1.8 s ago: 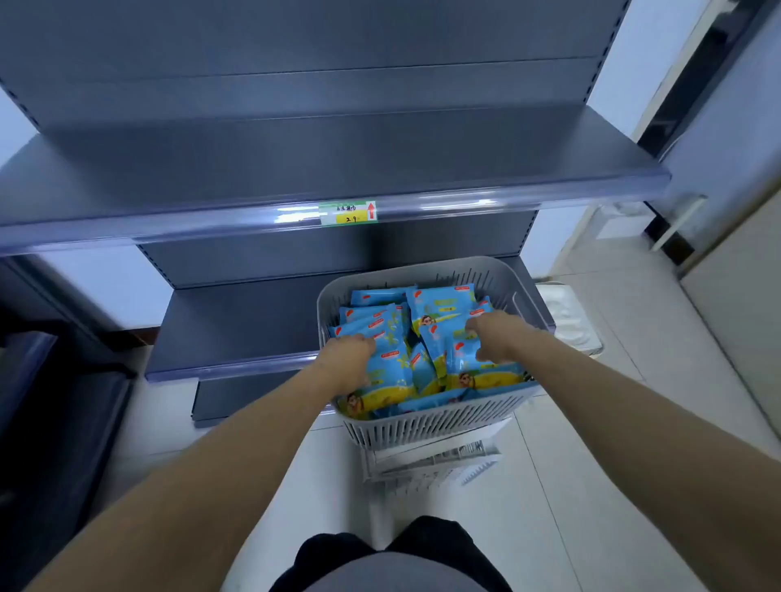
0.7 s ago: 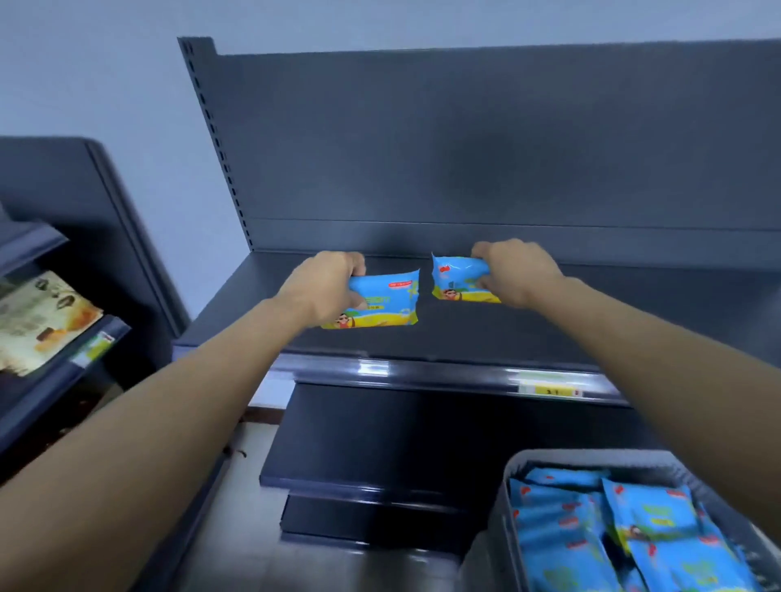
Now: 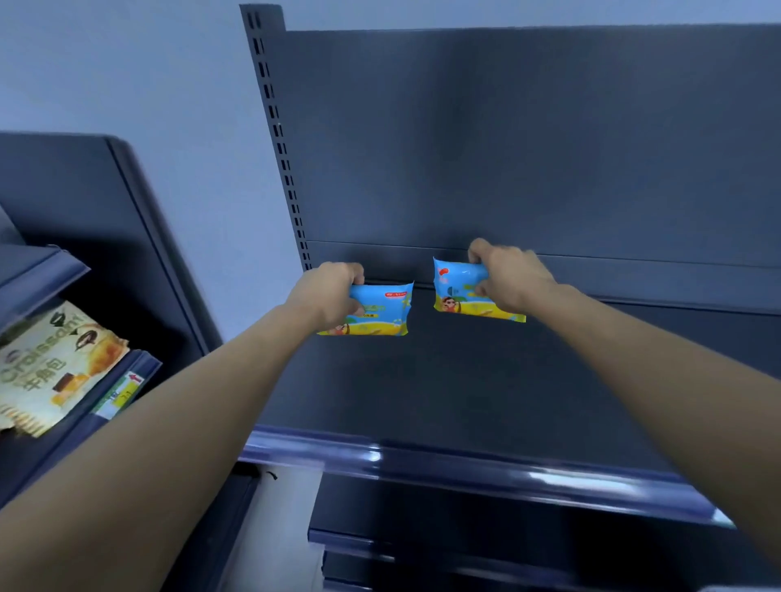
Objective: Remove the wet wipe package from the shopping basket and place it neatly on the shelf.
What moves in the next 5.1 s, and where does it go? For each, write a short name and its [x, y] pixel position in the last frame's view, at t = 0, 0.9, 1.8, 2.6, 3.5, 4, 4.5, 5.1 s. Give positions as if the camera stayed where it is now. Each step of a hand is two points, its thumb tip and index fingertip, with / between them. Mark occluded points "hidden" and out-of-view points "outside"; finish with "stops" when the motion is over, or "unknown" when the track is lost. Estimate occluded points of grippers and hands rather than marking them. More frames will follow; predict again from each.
blue and yellow wet wipe pack: [370, 310] [374, 299] [371, 294] [371, 294] [371, 294] [371, 294] [371, 294] hidden
blue and yellow wet wipe pack: [473, 293] [451, 304] [438, 291] [438, 291] [438, 291] [438, 291] [438, 291] hidden
blue and yellow wet wipe pack: hidden hidden hidden outside outside [477, 368] [372, 316] [385, 307]
blue and yellow wet wipe pack: hidden hidden hidden outside outside [607, 350] [462, 316] [453, 307]
left hand: [357, 310]/[352, 292] [365, 278]/[371, 263] [662, 386]/[680, 313] outside outside [461, 358]/[461, 336] [367, 304]/[366, 285] [384, 297]/[383, 264]
right hand: [482, 281]/[479, 264] [461, 267]/[453, 257] [754, 415]/outside outside outside [617, 332]/[612, 312] [465, 307]/[465, 291] [473, 296]/[465, 276]

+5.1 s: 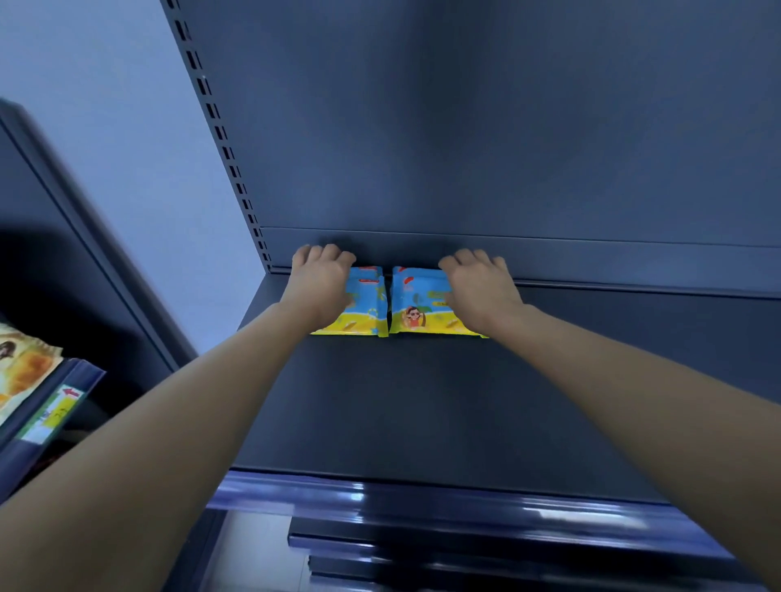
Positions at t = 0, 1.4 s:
blue and yellow wet wipe pack: [354, 305] [544, 499]
blue and yellow wet wipe pack: [433, 304] [616, 451]
left hand: [352, 293]/[350, 253] outside
right hand: [456, 289]/[447, 264] outside

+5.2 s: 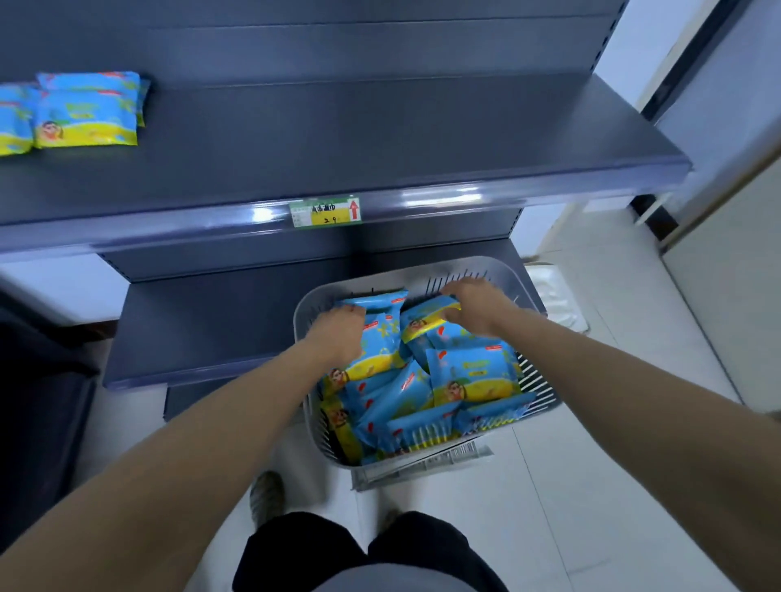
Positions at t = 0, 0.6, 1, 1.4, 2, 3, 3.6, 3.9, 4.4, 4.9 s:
blue and yellow wet wipe pack: [370, 347] [366, 335] [297, 230] [24, 128] outside outside stops
blue and yellow wet wipe pack: [431, 319] [427, 318] [387, 217] [105, 65] [73, 118] [91, 119] stops
blue and yellow wet wipe pack: hidden hidden [380, 314] [380, 314] [380, 314] [380, 314] [380, 314] [389, 312] [386, 302] [254, 165]
blue and yellow wet wipe pack: [473, 372] [473, 372] [473, 372] [473, 372] [473, 372] [473, 372] [473, 372] [472, 375] [476, 317] [340, 114]
left hand: [355, 343]/[354, 317] [348, 320]/[351, 311] [284, 230]/[284, 213] [6, 135]/[2, 112] outside [179, 123]/[179, 68] [377, 322]/[379, 296] [373, 324]/[370, 305] [358, 293]/[365, 292] [217, 154]/[222, 149]
right hand: [441, 311]/[443, 287] [421, 313]/[445, 299] [392, 213]/[398, 198] [142, 67]/outside [85, 118]/[78, 87] [241, 113]/[241, 81] [472, 336]/[464, 313] [483, 370]/[474, 333] [481, 317]/[478, 297] [353, 121]/[352, 96]

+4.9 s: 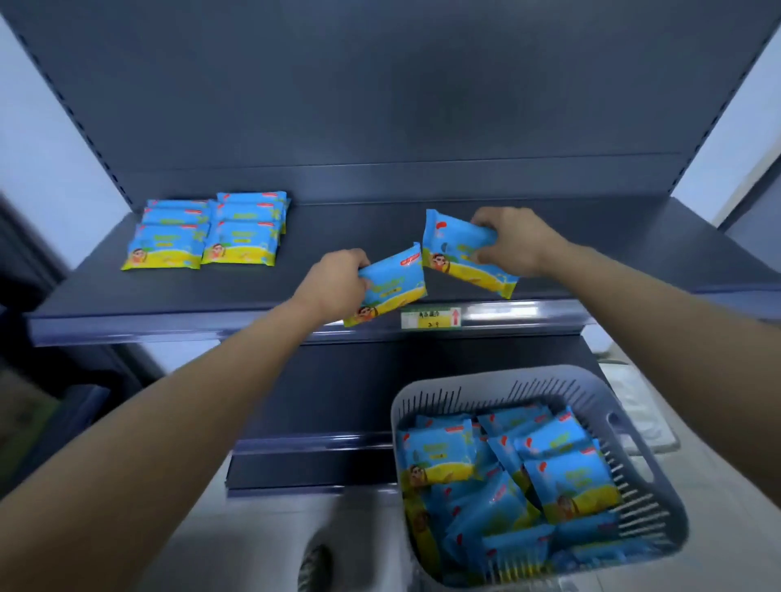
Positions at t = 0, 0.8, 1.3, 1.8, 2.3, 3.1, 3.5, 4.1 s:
blue and yellow wet wipe pack: [387, 286] [170, 257] [183, 246] [159, 262] stops
blue and yellow wet wipe pack: [467, 254] [237, 249] [238, 235] [248, 253] stops
blue and yellow wet wipe pack: [438, 454] [438, 454] [438, 454] [438, 454] [443, 459] [470, 376] [354, 227] [334, 207]
blue and yellow wet wipe pack: [552, 437] [552, 437] [552, 437] [552, 437] [545, 441] [549, 385] [426, 209] [402, 207]
left hand: [363, 278]/[364, 272] [142, 246]/[146, 226] [165, 240]/[156, 206] [367, 253]/[376, 221] [473, 440]/[474, 413] [471, 375]/[464, 361] [344, 224]/[341, 210] [332, 194]/[335, 182]
right hand: [475, 258]/[473, 237] [236, 250]/[238, 225] [247, 230]/[251, 200] [412, 259]/[416, 234] [567, 443]/[554, 413] [559, 380]/[548, 354] [438, 194]/[436, 180] [401, 185]/[394, 175]

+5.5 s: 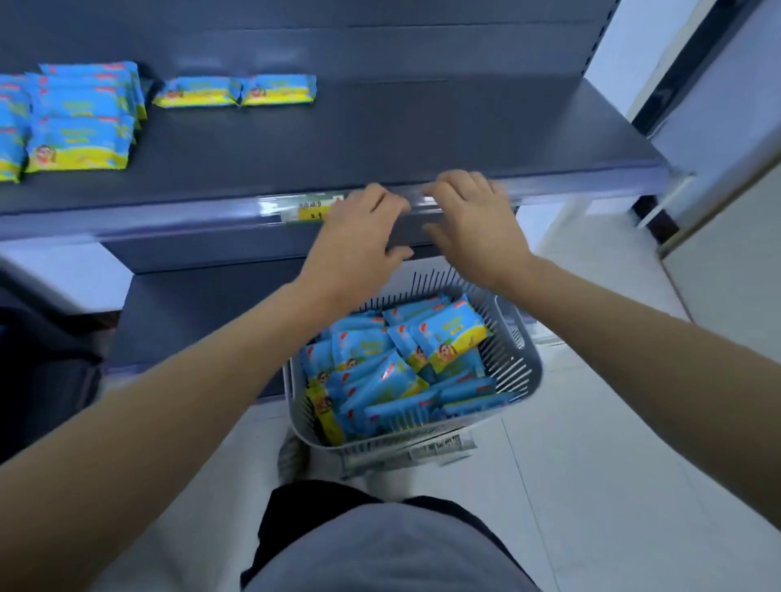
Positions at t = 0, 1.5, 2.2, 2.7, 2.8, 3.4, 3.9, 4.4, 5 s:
blue and yellow wet wipe pack: hidden [211, 95] [197, 86] [184, 87] stops
blue and yellow wet wipe pack: [448, 332] [302, 73] [273, 87] stops
blue and yellow wet wipe pack: hidden hidden hidden hidden hidden hidden [375, 367] [329, 252] [170, 96]
blue and yellow wet wipe pack: hidden [428, 331] [428, 331] [428, 331] [428, 331] [428, 331] [426, 335] [400, 228] [287, 106]
left hand: [407, 246]/[403, 205] [190, 85]/[198, 70] [190, 87]/[197, 56] [234, 74]/[231, 40] [265, 87]/[262, 47] [386, 350]/[377, 341] [372, 379]/[371, 371] [316, 236]/[320, 234] [162, 84]/[164, 77]
right hand: [431, 229]/[429, 193] [307, 71]/[305, 45] [267, 89]/[268, 55] [290, 72]/[284, 38] [306, 86]/[299, 50] [431, 315]/[418, 289] [434, 341]/[413, 307] [399, 216]/[389, 200] [280, 82]/[269, 70]

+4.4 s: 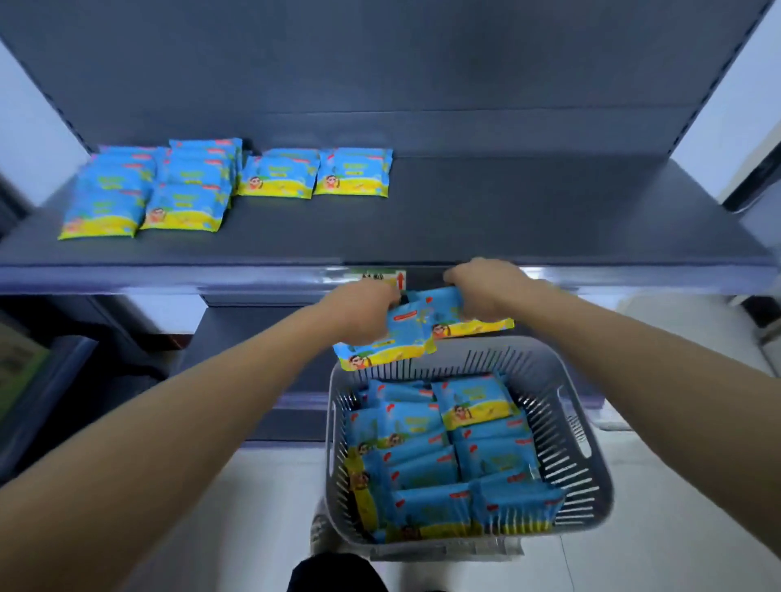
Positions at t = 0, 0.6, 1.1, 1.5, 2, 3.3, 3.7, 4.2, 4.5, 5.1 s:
blue and yellow wet wipe pack: [388, 338] [266, 179] [289, 174] [274, 180] stops
blue and yellow wet wipe pack: [461, 314] [362, 185] [353, 181] stops
blue and yellow wet wipe pack: hidden hidden hidden hidden hidden [328, 243] [269, 191] [279, 176] [277, 197] [277, 197]
blue and yellow wet wipe pack: hidden hidden hidden hidden hidden [439, 228] [365, 204] [351, 188] [352, 205] [352, 205]
left hand: [377, 321]/[381, 317] [261, 169]/[263, 163] [280, 173]/[293, 144] [318, 177]/[322, 147] [442, 391]/[444, 363] [324, 241]/[309, 230] [260, 182]/[269, 181] [277, 179]/[280, 154] [280, 189]/[283, 159] [443, 372]/[447, 341]
right hand: [462, 306]/[452, 287] [361, 169]/[353, 157] [351, 179]/[354, 149] [369, 171]/[370, 142] [470, 354]/[463, 334] [447, 214]/[441, 210] [370, 182]/[354, 170] [359, 175]/[351, 156] [368, 184]/[365, 163] [473, 345]/[465, 320]

